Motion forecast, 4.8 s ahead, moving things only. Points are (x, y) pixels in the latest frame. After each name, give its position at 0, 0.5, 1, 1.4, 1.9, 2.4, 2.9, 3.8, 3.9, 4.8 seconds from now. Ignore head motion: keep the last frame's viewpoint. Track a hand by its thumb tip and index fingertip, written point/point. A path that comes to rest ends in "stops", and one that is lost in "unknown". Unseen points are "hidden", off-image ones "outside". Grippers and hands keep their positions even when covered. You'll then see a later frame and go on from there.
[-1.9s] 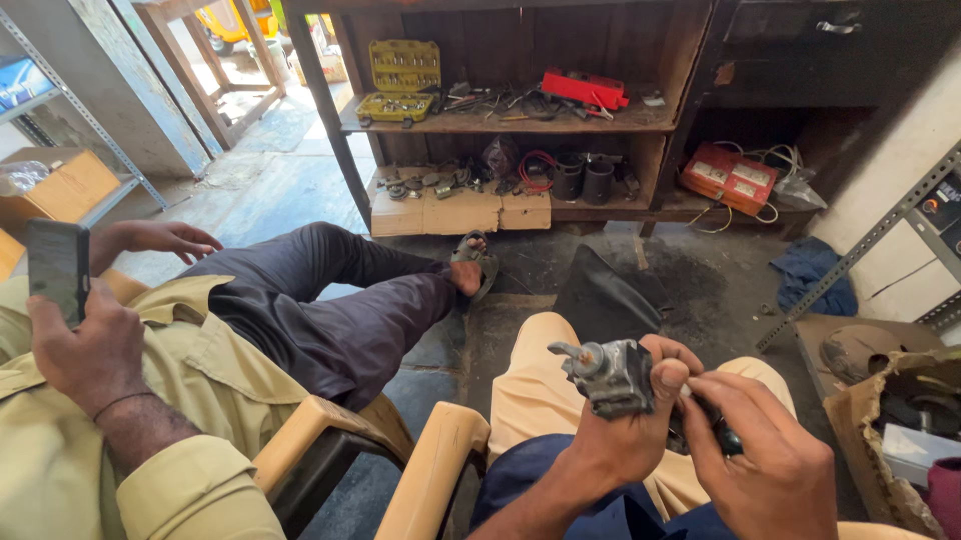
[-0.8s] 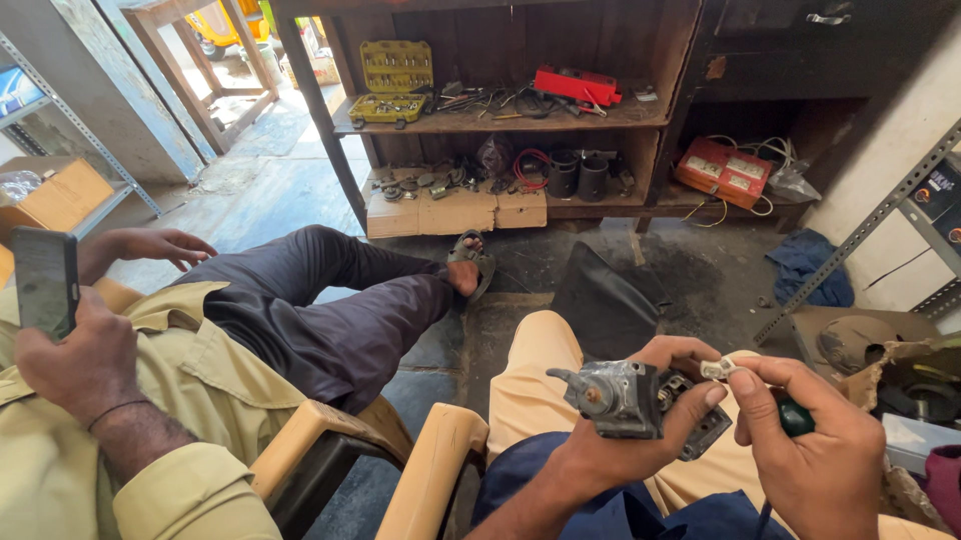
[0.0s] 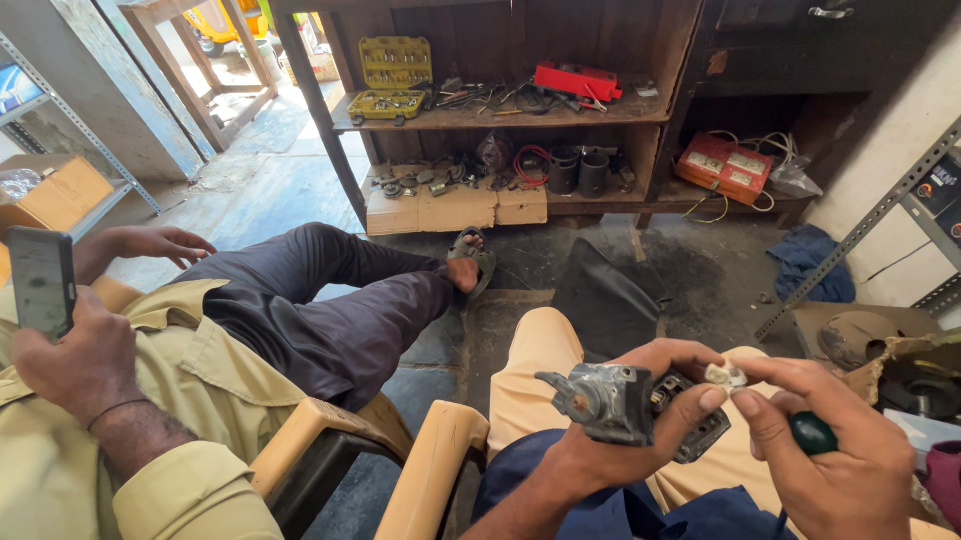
grey-black handlebar switch assembly: (634, 408) (596, 414) (597, 449) (588, 405) (564, 383) (573, 381) (624, 372) (634, 374) (648, 379) (641, 368)
small white plastic switch piece: (725, 376) (786, 376) (791, 377) (791, 370) (863, 370) (957, 370) outside hidden hidden (686, 469)
green-handled screwdriver: (809, 436) (861, 464) (869, 465) (864, 460) (960, 473) outside outside hidden hidden outside
left hand: (716, 396)/(710, 361) (596, 422)/(675, 371) (612, 500)/(679, 385) (595, 410)/(666, 349) (572, 381)/(631, 324) (596, 366)/(639, 328) (672, 402)/(678, 352) (683, 389)/(688, 371) (698, 402)/(705, 380) (640, 334)/(698, 330)
right hand: (743, 399)/(743, 367) (795, 396)/(817, 368) (798, 398)/(816, 370) (796, 394)/(818, 369) (812, 394)/(832, 367) (841, 369)/(862, 345) outside outside outside (710, 489)/(712, 461)

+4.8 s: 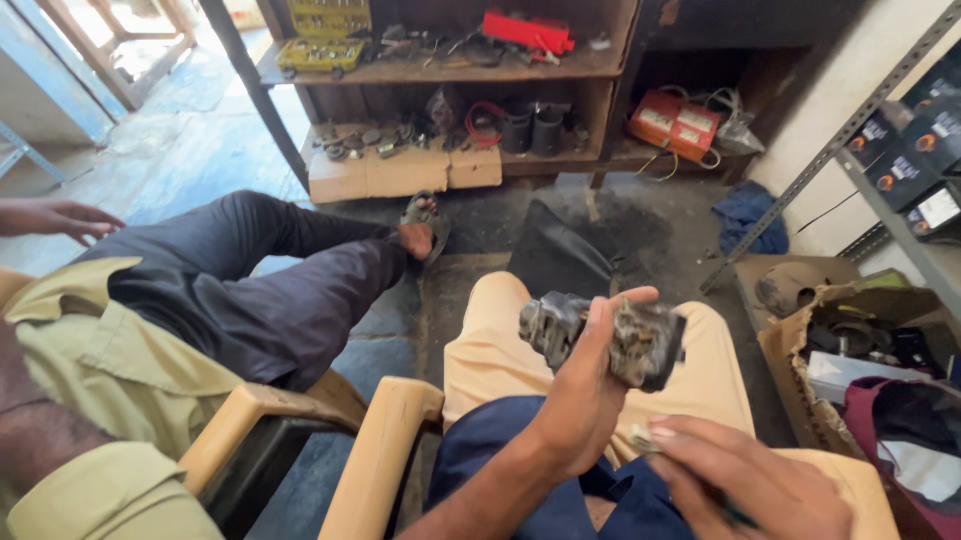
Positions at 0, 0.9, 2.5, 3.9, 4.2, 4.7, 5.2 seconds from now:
grey-black handlebar switch assembly: (598, 337) (631, 334) (644, 343) (612, 352) (627, 358) (636, 344) (625, 232)
small white plastic switch piece: (643, 438) (624, 409) hidden hidden hidden hidden hidden
green-handled screwdriver: (733, 511) hidden hidden hidden (707, 341) (731, 333) (741, 171)
left hand: (597, 302)/(654, 296) (624, 341)/(667, 342) (641, 343)/(665, 338) (677, 434)/(647, 353) (673, 451)/(655, 377) (690, 434)/(675, 369) (685, 248)/(708, 242)
right hand: (665, 456)/(668, 429) (639, 433)/(637, 407) unknown

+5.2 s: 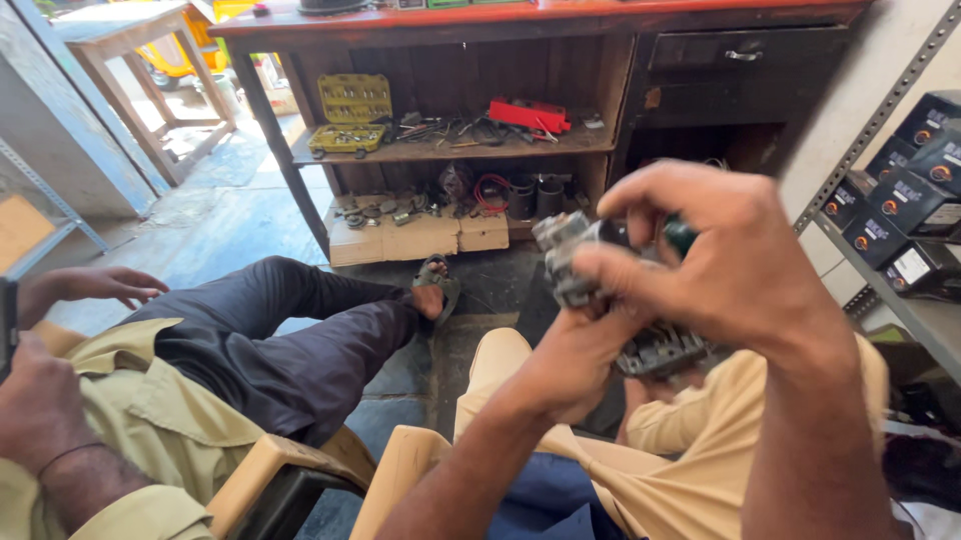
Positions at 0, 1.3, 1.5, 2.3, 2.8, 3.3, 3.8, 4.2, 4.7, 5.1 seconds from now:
grey-black handlebar switch assembly: (601, 285) (428, 340) (413, 342) (414, 338) (427, 337) (420, 339) (420, 338) (422, 335) (413, 343) (425, 358)
green-handled screwdriver: (679, 237) (597, 344) (557, 427) (524, 469) (517, 478) (518, 481) (520, 472) (544, 460) (538, 479) (565, 474)
left hand: (652, 297)/(673, 293) (450, 314)/(475, 316) (420, 313)/(453, 311) (410, 309)/(462, 311) (429, 308)/(475, 316) (422, 314)/(464, 312) (418, 313)/(466, 312) (415, 307)/(470, 314) (412, 314)/(463, 317) (435, 333)/(465, 318)
right hand: (600, 254)/(615, 205) (543, 334)/(528, 335) (507, 390)/(493, 376) (487, 417)/(476, 395) (484, 425)/(476, 410) (484, 422)/(484, 399) (488, 417)/(488, 392) (502, 405)/(493, 386) (506, 412)/(501, 387) (524, 419)/(522, 404)

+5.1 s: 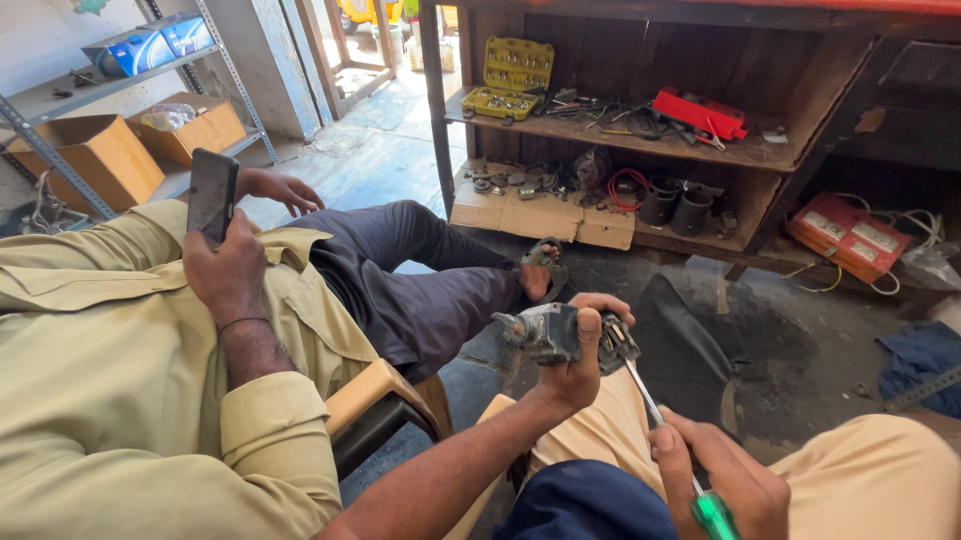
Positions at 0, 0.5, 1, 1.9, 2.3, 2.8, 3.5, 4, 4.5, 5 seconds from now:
grey-black handlebar switch assembly: (571, 336) (585, 345) (581, 326) (578, 344) (579, 336) (581, 332) (582, 336) (576, 338) (587, 355) (582, 338)
green-handled screwdriver: (703, 503) (666, 488) (634, 479) (690, 496) (661, 486) (613, 490) (623, 500) (653, 524) (656, 521) (617, 496)
left hand: (592, 315)/(619, 309) (610, 328)/(619, 292) (581, 309)/(619, 302) (593, 333)/(617, 306) (582, 315)/(619, 307) (585, 306)/(626, 315) (599, 313)/(624, 313) (606, 320)/(615, 298) (623, 351)/(624, 306) (611, 318)/(615, 300)
right hand: (668, 430)/(666, 414) (644, 412)/(652, 396) (623, 406)/(639, 386) (661, 416)/(649, 400) (635, 414)/(635, 397) (603, 418)/(611, 390) (601, 428)/(615, 398) (637, 439)/(636, 403) (640, 433)/(641, 395) (612, 421)/(620, 381)

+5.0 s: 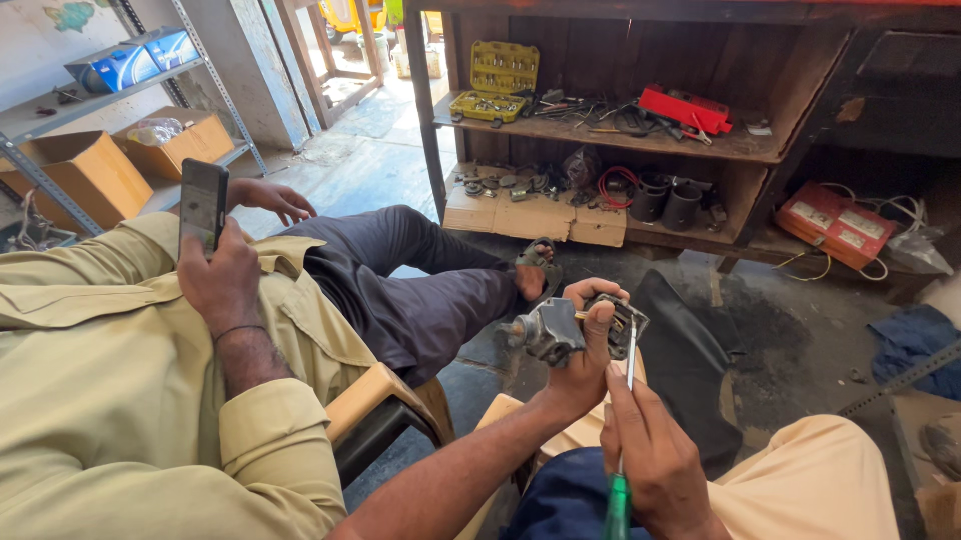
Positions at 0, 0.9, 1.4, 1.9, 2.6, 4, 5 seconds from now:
grey-black handlebar switch assembly: (580, 330) (578, 331) (588, 342) (589, 345) (591, 351) (601, 359) (580, 345)
green-handled screwdriver: (619, 483) (679, 497) (671, 489) (674, 488) (645, 487) hidden (668, 499)
left hand: (607, 309)/(611, 291) (593, 319)/(617, 298) (615, 335)/(628, 306) (619, 341)/(632, 310) (626, 349)/(634, 308) (645, 359)/(645, 344) (615, 331)/(630, 320)
right hand: (612, 410)/(619, 370) (650, 420)/(637, 384) (646, 410)/(637, 377) (653, 409)/(644, 376) (631, 406)/(631, 373) (651, 373)/(650, 366) (642, 394)/(650, 365)

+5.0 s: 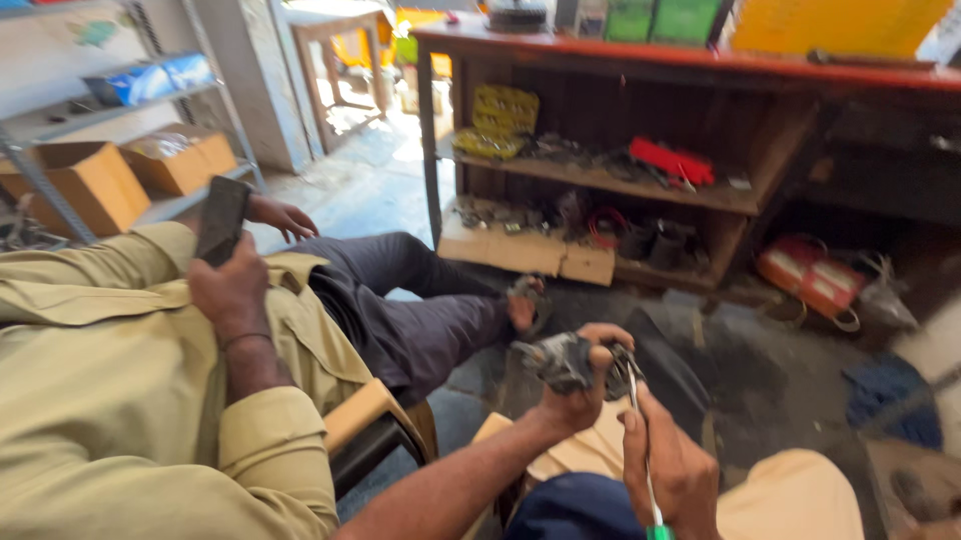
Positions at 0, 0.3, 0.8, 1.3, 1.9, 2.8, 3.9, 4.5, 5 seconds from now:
grey-black handlebar switch assembly: (577, 364) (578, 363) (582, 372) (571, 360) (593, 383) (576, 352) (618, 394) (639, 434) (653, 458)
green-handled screwdriver: (656, 517) (677, 539) outside outside outside outside (777, 519) (801, 467) (790, 433)
left hand: (611, 353)/(624, 344) (603, 354)/(620, 333) (605, 373)/(624, 334) (588, 350)/(614, 332) (629, 377)/(636, 345) (594, 334)/(623, 344) (648, 392)/(654, 423) (628, 527)/(653, 487) (624, 536)/(661, 496)
right hand: (634, 414)/(642, 387) (643, 416)/(653, 393) (626, 427)/(639, 400) (671, 426)/(658, 405) (623, 433)/(623, 419) (636, 427)/(650, 402) (671, 430)/(675, 434) (682, 441)/(676, 465) (695, 440)/(688, 473)

